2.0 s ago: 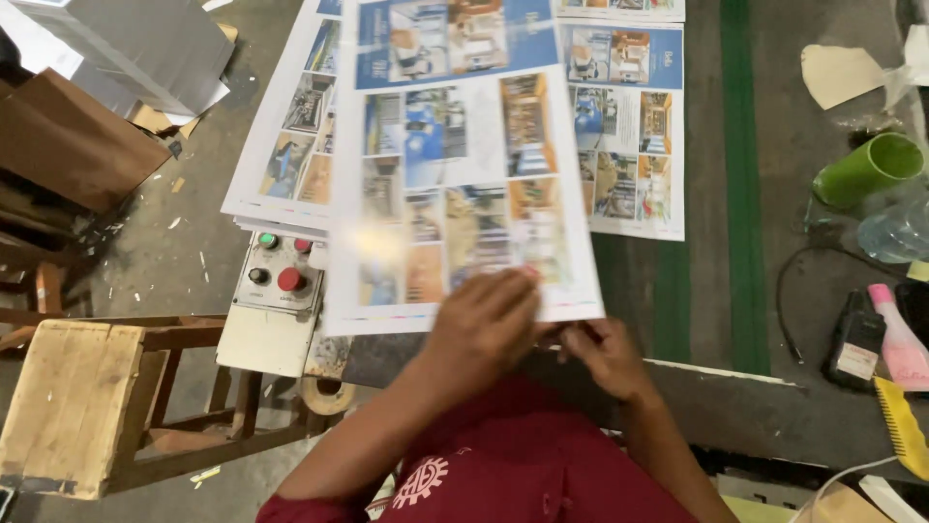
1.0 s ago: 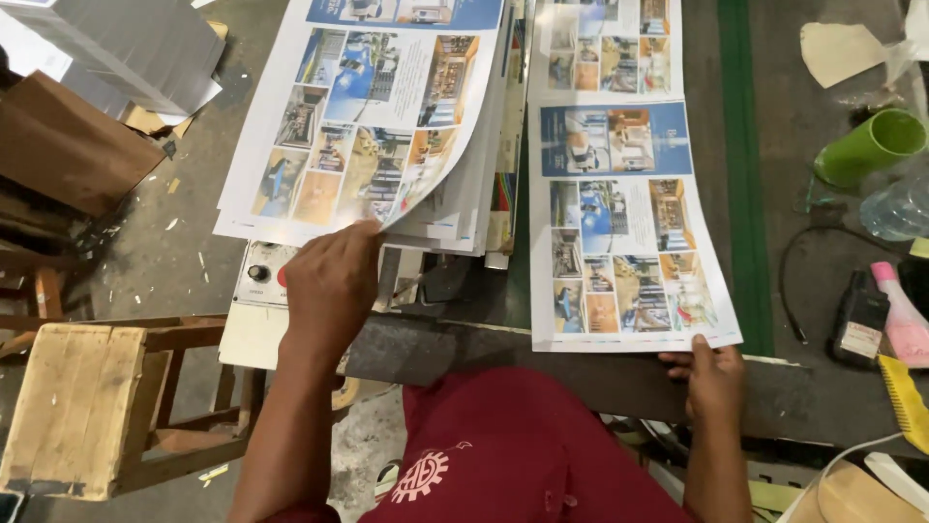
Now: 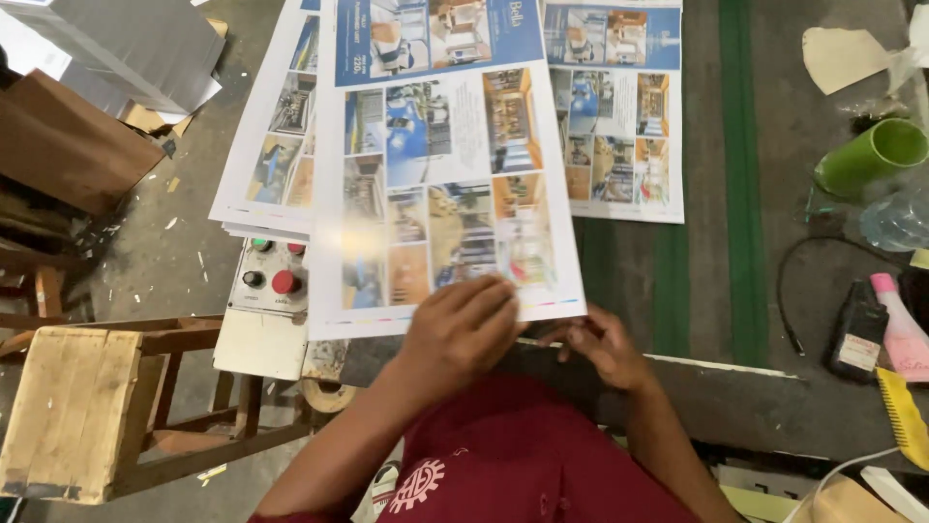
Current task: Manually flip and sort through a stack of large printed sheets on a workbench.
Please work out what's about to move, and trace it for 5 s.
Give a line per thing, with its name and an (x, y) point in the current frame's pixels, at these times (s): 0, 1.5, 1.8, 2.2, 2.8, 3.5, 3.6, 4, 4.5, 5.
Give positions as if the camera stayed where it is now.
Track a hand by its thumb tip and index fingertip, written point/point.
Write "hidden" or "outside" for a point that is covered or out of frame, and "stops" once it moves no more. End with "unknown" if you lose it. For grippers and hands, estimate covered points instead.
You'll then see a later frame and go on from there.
printed brochure sheet: (443, 153) (588, 201) (596, 175) (588, 125) (601, 2) outside outside outside outside hidden
printed brochure sheet: (276, 123) (276, 123) (276, 123) (367, 83) outside outside outside (617, 101) (606, 34) outside
printed brochure sheet: hidden hidden hidden hidden hidden (319, 29) (319, 29) (319, 29) (378, 18) (450, 82)
left hand: (513, 324)/(509, 304) (416, 262)/(406, 225) (413, 262)/(405, 229) (392, 240)/(395, 218) (394, 234)/(395, 210) (537, 221)/(541, 184) (554, 256)/(555, 217) (409, 255)/(383, 200) (344, 214)/(341, 194) (529, 278)/(535, 247)
right hand: (576, 325)/(561, 303) (675, 311)/(672, 304) (681, 294)/(679, 289) (663, 240)/(661, 233) (659, 105)/(663, 97) (576, 232)/(566, 207) (619, 206)/(616, 184) (673, 223)/(673, 212) (645, 148)/(646, 144) (563, 269)/(558, 251)

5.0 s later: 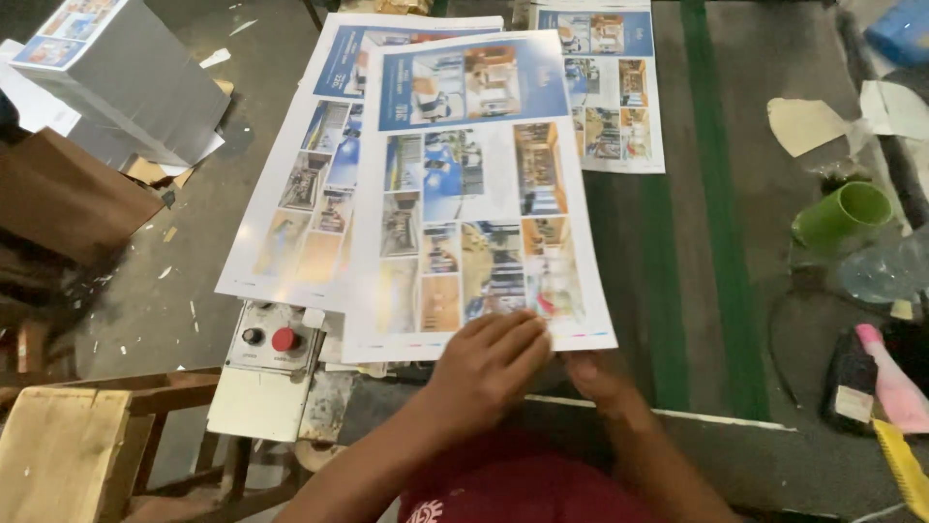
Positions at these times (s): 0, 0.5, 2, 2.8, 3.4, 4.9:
printed brochure sheet: (472, 196) (519, 205) (604, 76) (642, 85) (642, 85) hidden
printed brochure sheet: (305, 174) (305, 174) (426, 70) (539, 195) (607, 177) outside
printed brochure sheet: hidden hidden hidden (349, 180) (349, 180) (495, 22)
left hand: (535, 361)/(542, 331) (560, 402)/(562, 369) (381, 286)/(379, 270) (542, 400)/(539, 362) (447, 325)/(421, 268) (525, 247)/(526, 224)
right hand: (562, 334)/(556, 314) (606, 337)/(600, 316) (639, 169)/(646, 164) (623, 316)/(627, 290) (650, 268)/(648, 259) (562, 244)/(541, 222)

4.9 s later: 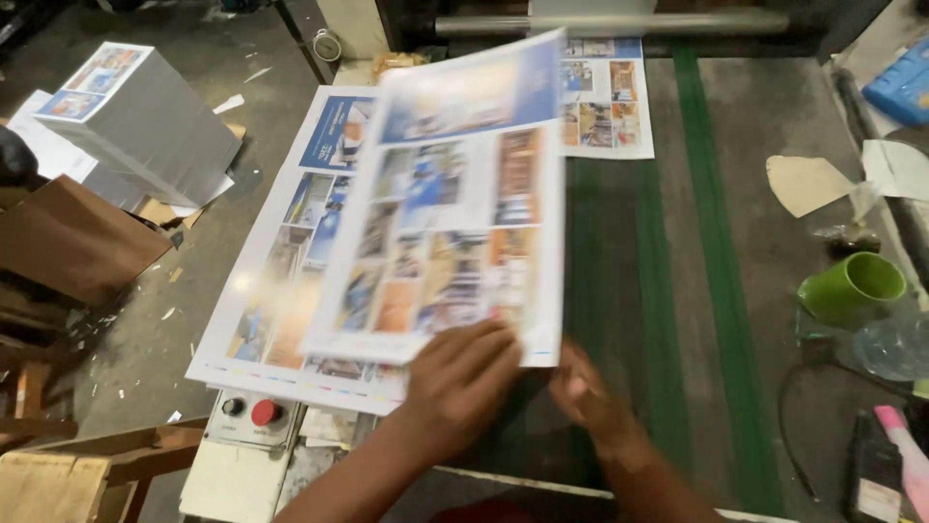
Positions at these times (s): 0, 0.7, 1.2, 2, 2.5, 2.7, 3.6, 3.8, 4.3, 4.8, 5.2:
printed brochure sheet: (450, 203) (597, 203) (585, 142) (574, 78) (574, 78) (574, 78) hidden hidden hidden hidden hidden
printed brochure sheet: (283, 247) (283, 247) (381, 226) (379, 212) (407, 204) (532, 208) (564, 68) stops
printed brochure sheet: hidden hidden hidden hidden (292, 265) (292, 265) (387, 205) (416, 197) (592, 198) (591, 179) (587, 153)
printed brochure sheet: hidden hidden hidden hidden hidden hidden hidden (301, 264) (301, 264) (402, 225) (397, 218)
left hand: (508, 368)/(509, 346) (381, 432)/(371, 376) (349, 384)/(346, 365) (367, 422)/(373, 371) (492, 366)/(497, 325) (504, 410)/(503, 364) (369, 365)/(371, 342) (435, 343)/(433, 322) (485, 423)/(471, 354) (402, 400)/(413, 369) (391, 400)/(405, 366)
right hand: (555, 342)/(534, 314) (656, 282)/(654, 270) (647, 229)/(663, 223) (573, 195)/(603, 156) (550, 362)/(552, 322) (620, 320)/(624, 296) (611, 213)/(617, 208) (578, 284)/(572, 271) (654, 324)/(653, 310) (637, 269)/(638, 257) (626, 230)/(625, 220)

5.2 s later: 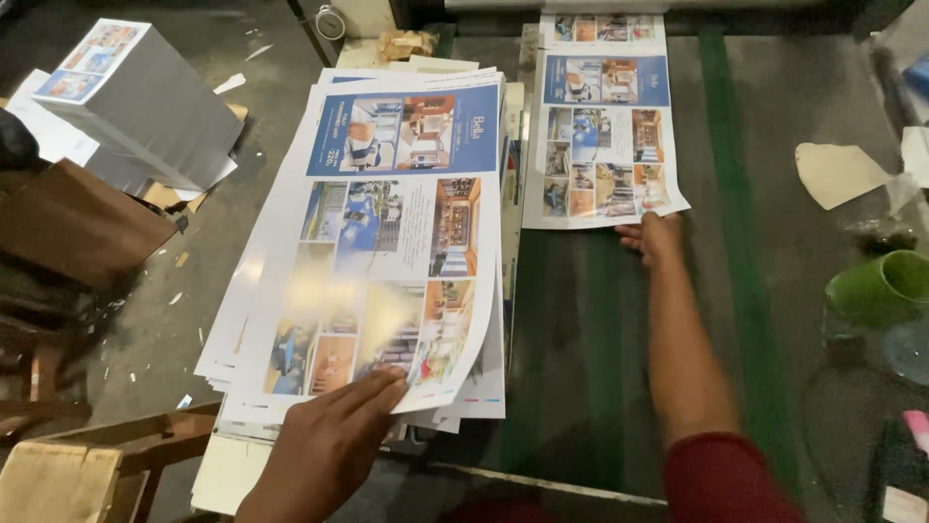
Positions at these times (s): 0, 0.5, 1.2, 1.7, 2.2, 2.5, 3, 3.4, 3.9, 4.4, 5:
printed brochure sheet: (604, 138) (609, 161) (609, 161) (609, 161) (609, 161) hidden hidden hidden hidden hidden hidden
printed brochure sheet: (380, 240) (438, 298) (625, 248) (609, 187) (633, 212) (633, 212) (633, 212) (633, 212) (633, 212) hidden hidden
printed brochure sheet: hidden (290, 282) (290, 282) (394, 264) (475, 299) (551, 289) (634, 304) (617, 227) (603, 285) stops
printed brochure sheet: hidden hidden hidden hidden (281, 259) (281, 259) (281, 259) (367, 257) (392, 387) (472, 421) (610, 404)
left hand: (382, 421)/(396, 386) (461, 417)/(470, 391) (419, 440)/(401, 378) (393, 413)/(400, 381) (520, 461)/(533, 426) (532, 506)/(529, 468) (419, 447)/(382, 380) (385, 418)/(386, 389) (478, 495)/(481, 476) outside (420, 425)/(387, 365)
right hand: (642, 218)/(641, 206) (588, 348)/(578, 323) (682, 352)/(681, 340) (647, 275)/(646, 266) (568, 415)/(567, 382) (635, 401)/(636, 373) (679, 395)/(679, 380) (654, 307)/(651, 296) (585, 402)/(578, 379) (598, 511)/(584, 478) (697, 507)/(688, 494)

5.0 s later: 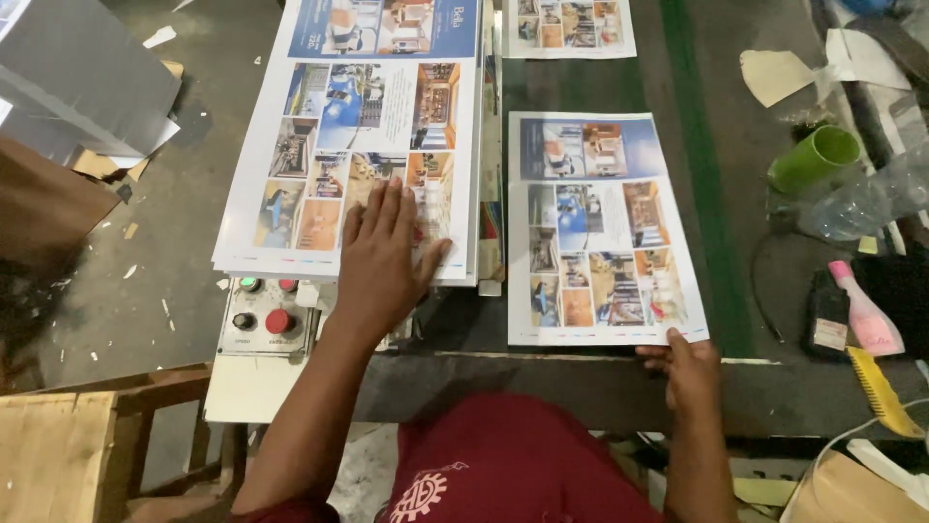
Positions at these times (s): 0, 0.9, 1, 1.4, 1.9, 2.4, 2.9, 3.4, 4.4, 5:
printed brochure sheet: (598, 225) (582, 85) (583, 64) outside outside outside outside outside hidden hidden
printed brochure sheet: (363, 123) (384, 65) (389, 53) (388, 61) outside (595, 62) (586, 36) outside stops
printed brochure sheet: hidden hidden hidden hidden (292, 73) (292, 73) (401, 50) (401, 53) (654, 64) outside
printed brochure sheet: hidden hidden hidden hidden hidden hidden hidden (455, 154) (455, 154) (409, 57)
left hand: (444, 242)/(408, 193) (425, 255)/(417, 234) (426, 257)/(421, 229) (408, 266)/(412, 245) (476, 173)/(472, 138) (494, 260)/(483, 221) (399, 252)/(399, 219) (391, 218)/(401, 188) (399, 259)/(406, 221) (401, 266)/(403, 228)
right hand: (673, 328)/(665, 323) (641, 176)/(636, 171) (637, 157)/(634, 154) (625, 78)/(624, 74) (557, 190)/(545, 180) (664, 208)/(659, 198) (630, 132)/(626, 128) (599, 158)/(595, 146) (671, 215)/(676, 204) (620, 155)/(627, 147)

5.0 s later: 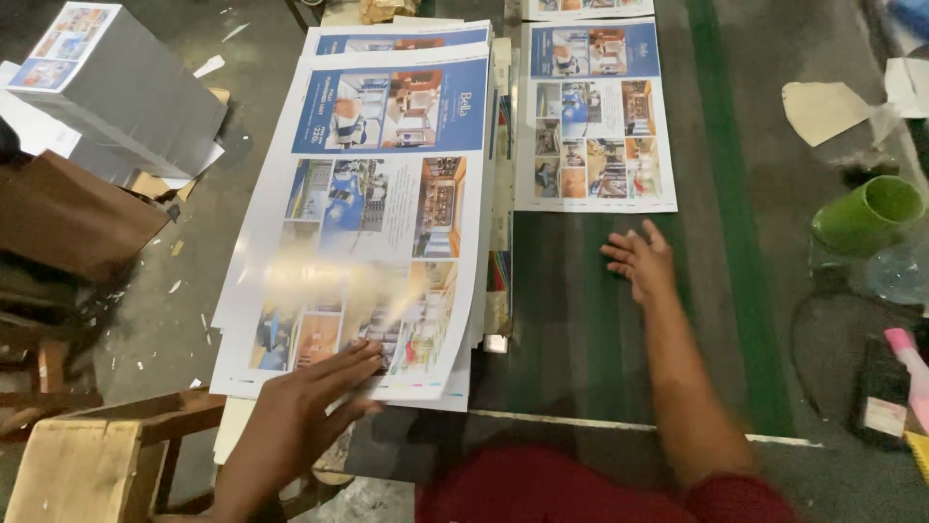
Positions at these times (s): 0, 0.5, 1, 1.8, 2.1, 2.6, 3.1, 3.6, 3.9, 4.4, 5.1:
printed brochure sheet: (363, 218) (457, 278) (625, 235) (602, 179) (602, 179) (602, 179) (602, 179) (602, 179) hidden hidden hidden
printed brochure sheet: hidden (263, 293) (263, 293) (348, 281) (338, 356) (600, 346) (616, 250) (633, 257) stops
printed brochure sheet: hidden hidden hidden (412, 394) (412, 394) (412, 394) (363, 281) (449, 331) (528, 265) (624, 341) (598, 245)
printed brochure sheet: hidden hidden hidden hidden hidden hidden hidden outside outside (284, 456) (302, 514)
left hand: (367, 403)/(371, 361) (504, 452)/(510, 425) (365, 407)/(364, 362) (305, 408)/(313, 387) (376, 456)/(388, 429) (392, 498)/(380, 449) (362, 441)/(367, 426) (502, 511)/(505, 485) outside/(552, 495) (354, 439)/(358, 419) (323, 469)/(333, 456)
right hand: (630, 234)/(639, 222) (548, 409)/(539, 374) (664, 323)/(663, 307) (617, 306)/(613, 292) (526, 427)/(519, 385) (654, 462)/(655, 441) (640, 330)/(639, 317) (582, 407)/(567, 379) (633, 415)/(621, 384) (690, 467)/(693, 447) (643, 390)/(644, 368)

